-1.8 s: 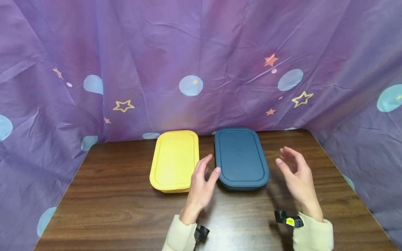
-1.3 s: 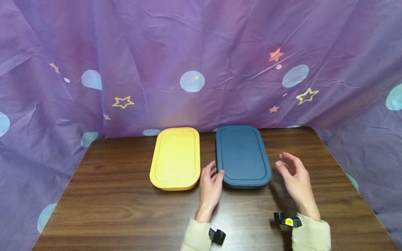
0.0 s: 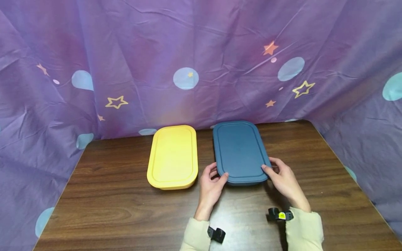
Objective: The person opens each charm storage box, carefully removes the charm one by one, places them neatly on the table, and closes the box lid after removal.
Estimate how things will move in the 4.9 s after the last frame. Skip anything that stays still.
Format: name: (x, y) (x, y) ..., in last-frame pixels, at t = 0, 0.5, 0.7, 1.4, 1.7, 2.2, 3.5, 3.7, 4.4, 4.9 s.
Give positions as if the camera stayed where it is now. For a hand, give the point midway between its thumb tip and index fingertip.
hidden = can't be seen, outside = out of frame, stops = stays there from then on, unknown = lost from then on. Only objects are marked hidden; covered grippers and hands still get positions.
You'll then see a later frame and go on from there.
blue box lid: (240, 151) (240, 150) (240, 150) (241, 147) (242, 145) (241, 141) (245, 139) (248, 139) (266, 135) (292, 133)
right hand: (269, 160) (269, 159) (269, 158) (271, 156) (272, 154) (271, 152) (275, 151) (277, 150) (300, 146) (329, 149)

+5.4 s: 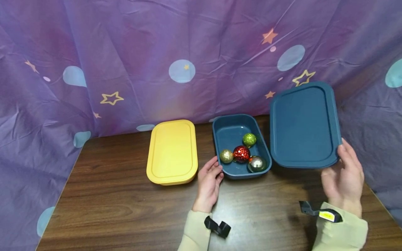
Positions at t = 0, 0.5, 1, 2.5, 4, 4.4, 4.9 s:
blue box lid: (305, 126) (308, 128) (313, 131) (292, 131) (293, 142) (291, 144) (291, 145)
right hand: (340, 141) (334, 142) (332, 142) (299, 143) (282, 160) (279, 163) (278, 164)

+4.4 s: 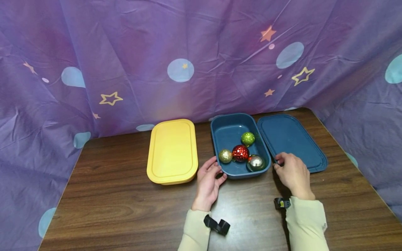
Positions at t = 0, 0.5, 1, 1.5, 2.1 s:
right hand: (279, 161) (278, 162) (277, 161) (277, 155) (269, 146)

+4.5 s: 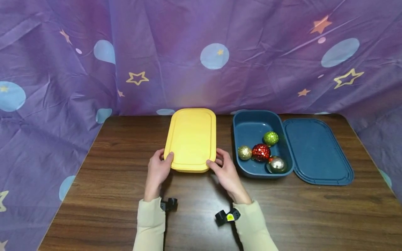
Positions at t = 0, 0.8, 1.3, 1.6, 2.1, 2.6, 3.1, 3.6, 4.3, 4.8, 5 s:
yellow box lid: (192, 137) (192, 138) (192, 138) (192, 138) (192, 136) (193, 135) (191, 133) (188, 132) (185, 132) (177, 133) (172, 133)
left hand: (176, 150) (177, 152) (176, 151) (175, 150) (175, 148) (176, 148) (173, 145) (172, 144) (168, 143) (159, 143) (154, 143)

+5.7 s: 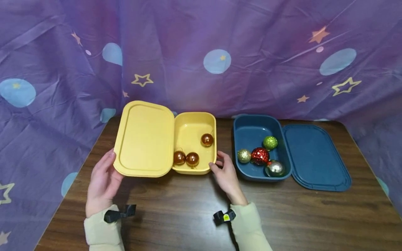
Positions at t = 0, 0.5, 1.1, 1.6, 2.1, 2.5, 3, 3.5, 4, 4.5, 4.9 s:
yellow box lid: (144, 139) (123, 143) (123, 145) (138, 134) (143, 142) (145, 144) (147, 148) stops
left hand: (126, 150) (109, 151) (118, 146) (143, 146) (159, 152) (165, 157) (170, 165) stops

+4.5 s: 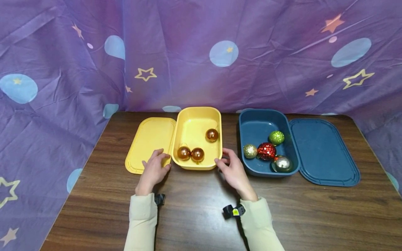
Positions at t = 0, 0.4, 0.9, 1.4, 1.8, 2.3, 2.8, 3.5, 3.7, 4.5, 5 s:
shiny amber ball ornament: (184, 153) (184, 153) (184, 153) (184, 153) (184, 153) (184, 153) (184, 152) (184, 152) (184, 149) (180, 144) (175, 149)
left hand: (177, 160) (178, 159) (175, 154) (176, 147) (182, 148) (191, 151) (193, 150) (193, 150) (193, 148) (188, 143) (183, 148)

